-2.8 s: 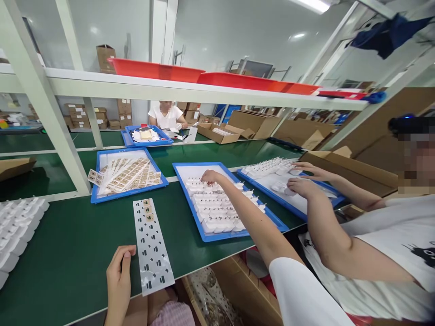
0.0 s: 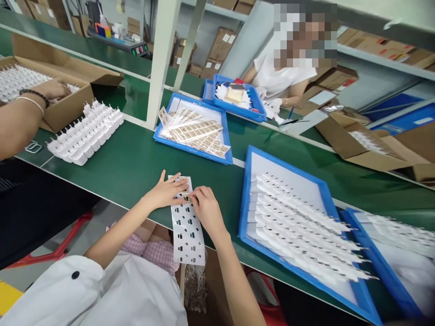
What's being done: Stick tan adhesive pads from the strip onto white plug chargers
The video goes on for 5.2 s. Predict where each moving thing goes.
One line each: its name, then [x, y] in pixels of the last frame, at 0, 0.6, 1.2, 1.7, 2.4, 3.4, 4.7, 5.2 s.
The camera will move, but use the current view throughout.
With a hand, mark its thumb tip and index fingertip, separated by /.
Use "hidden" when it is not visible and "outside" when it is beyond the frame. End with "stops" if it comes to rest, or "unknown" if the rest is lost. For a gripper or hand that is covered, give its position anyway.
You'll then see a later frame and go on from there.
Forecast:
white plug charger: hidden hidden [65, 160] [144, 203] [197, 241] [201, 250] [194, 247] [195, 247]
tan adhesive pad: [186, 195] [181, 222] [195, 199] [189, 222] [235, 236] [285, 258] [197, 251] [197, 251]
left hand: [185, 200]/[190, 188] [183, 197]/[186, 181] [84, 164]/[78, 153] [144, 210]/[136, 196] [208, 264]/[207, 233] [207, 274]/[209, 243] [196, 264]/[200, 246] [200, 265]/[201, 246]
right hand: [193, 194]/[189, 199] [187, 219]/[189, 225] [193, 204]/[195, 210] [191, 224]/[188, 234] [226, 236]/[218, 252] [258, 251]/[252, 262] [203, 255]/[204, 274] [202, 254]/[203, 272]

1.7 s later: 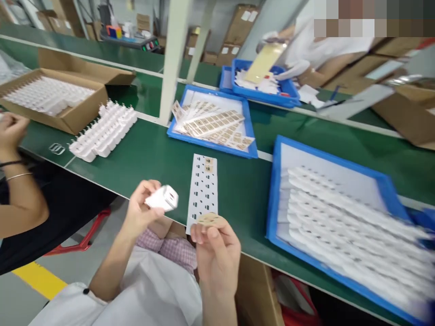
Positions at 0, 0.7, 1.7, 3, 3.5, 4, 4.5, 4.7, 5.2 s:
white plug charger: [162, 199] [221, 241] [226, 250] [217, 247] [218, 246] [218, 246] [219, 243] [219, 239] [211, 234]
tan adhesive pad: [211, 220] [267, 237] [340, 267] [221, 251] [221, 251] [221, 251] [220, 248] [220, 243] [211, 235]
left hand: [163, 206]/[154, 193] [235, 266]/[232, 232] [233, 276]/[235, 243] [220, 264]/[225, 246] [226, 266]/[226, 246] [226, 263]/[227, 245] [227, 256]/[226, 242] [226, 250]/[226, 238] [202, 235]/[215, 228]
right hand: [214, 222]/[211, 233] [256, 236]/[247, 254] [300, 256]/[292, 268] [229, 256]/[230, 276] [228, 254]/[229, 274] [226, 253]/[228, 273] [224, 251]/[226, 268] [222, 247]/[229, 261] [212, 231]/[214, 244]

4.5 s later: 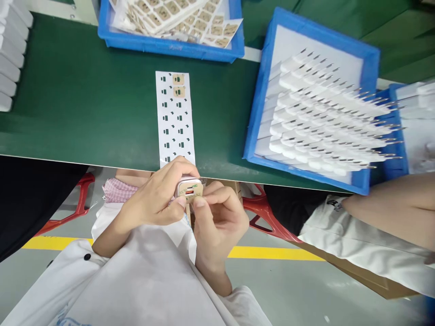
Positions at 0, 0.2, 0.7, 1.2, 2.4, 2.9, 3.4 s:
white plug charger: [188, 187] [189, 181] [181, 177] [182, 172] [186, 191] [185, 195] [185, 195]
tan adhesive pad: [190, 190] [191, 184] [181, 178] [182, 175] [187, 192] stops
left hand: [196, 201]/[197, 182] [196, 193]/[197, 176] [167, 184]/[186, 167] [163, 187]/[187, 167] [167, 185]/[188, 187] [172, 189]/[185, 191] [172, 180]/[185, 192]
right hand: [195, 193]/[198, 209] [193, 187]/[202, 199] [181, 174]/[186, 184] [188, 164]/[192, 181] [187, 202]/[181, 204] [190, 203]/[187, 213] [189, 197]/[192, 211]

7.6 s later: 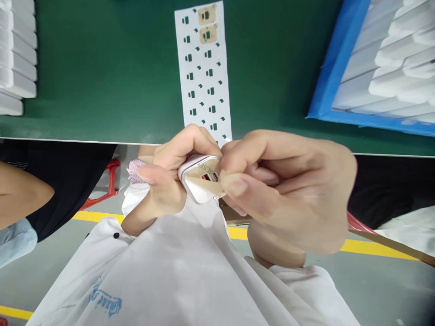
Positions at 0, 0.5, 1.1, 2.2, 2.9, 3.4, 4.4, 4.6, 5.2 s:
white plug charger: [203, 177] [202, 169] [202, 165] [197, 165] [202, 171] [208, 170] [211, 162] [206, 159] [205, 164]
tan adhesive pad: [206, 176] [205, 167] [206, 162] [195, 159] [203, 171] [210, 171] [215, 165] stops
right hand: [207, 172]/[228, 189] [208, 156]/[223, 181] [210, 165]/[222, 184] [184, 176]/[179, 163] [184, 178]/[204, 199] [224, 184]/[222, 171] [209, 181]/[202, 191] [217, 180]/[212, 194] [221, 179]/[218, 195]

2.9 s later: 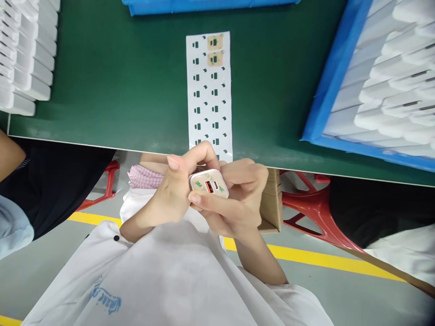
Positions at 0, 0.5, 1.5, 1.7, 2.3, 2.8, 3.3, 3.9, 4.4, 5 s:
white plug charger: [208, 186] [214, 186] [217, 179] [213, 176] [213, 181] [215, 182] [213, 181] [211, 181] [210, 180] [214, 179]
tan adhesive pad: [209, 187] [216, 187] [220, 181] stops
left hand: [173, 150]/[206, 180] [181, 155]/[213, 180] [201, 172]/[210, 174] [208, 185]/[208, 175] [231, 199]/[211, 179] [223, 202]/[208, 178] [234, 211]/[208, 180] [240, 216]/[207, 179] [234, 207]/[207, 180] [246, 202]/[207, 180]
right hand: [190, 191]/[208, 212] [229, 201]/[227, 189] [212, 195]/[206, 204] [219, 194]/[215, 207] [224, 193]/[221, 209] [230, 189]/[225, 210] [228, 189]/[228, 210] [230, 191]/[225, 209] [226, 190]/[227, 210] [225, 189]/[229, 206]

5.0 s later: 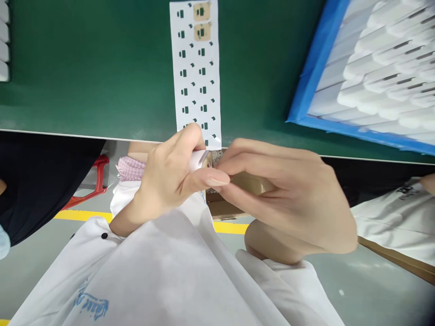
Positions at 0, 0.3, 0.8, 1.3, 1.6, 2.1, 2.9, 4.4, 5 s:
white plug charger: [200, 161] [202, 160] [206, 163] [208, 174] [206, 172] [203, 167] [198, 163] [192, 160] [192, 159]
tan adhesive pad: [207, 162] [208, 161] [213, 165] [211, 174] [208, 172] [211, 166] [205, 160] hidden hidden
left hand: [234, 181]/[194, 164] [232, 176]/[197, 164] [216, 182]/[198, 165] [193, 172]/[200, 169] [194, 161]/[201, 169] [193, 171]/[199, 169] [200, 172]/[194, 168] [204, 150]/[195, 166] [186, 159]/[194, 168]
right hand: [212, 173]/[217, 189] [214, 172]/[218, 187] [215, 171]/[219, 188] [215, 171]/[225, 190] [207, 182]/[208, 188] [216, 176]/[210, 191] [213, 174]/[204, 188] [199, 184]/[202, 197] [195, 175]/[197, 195]

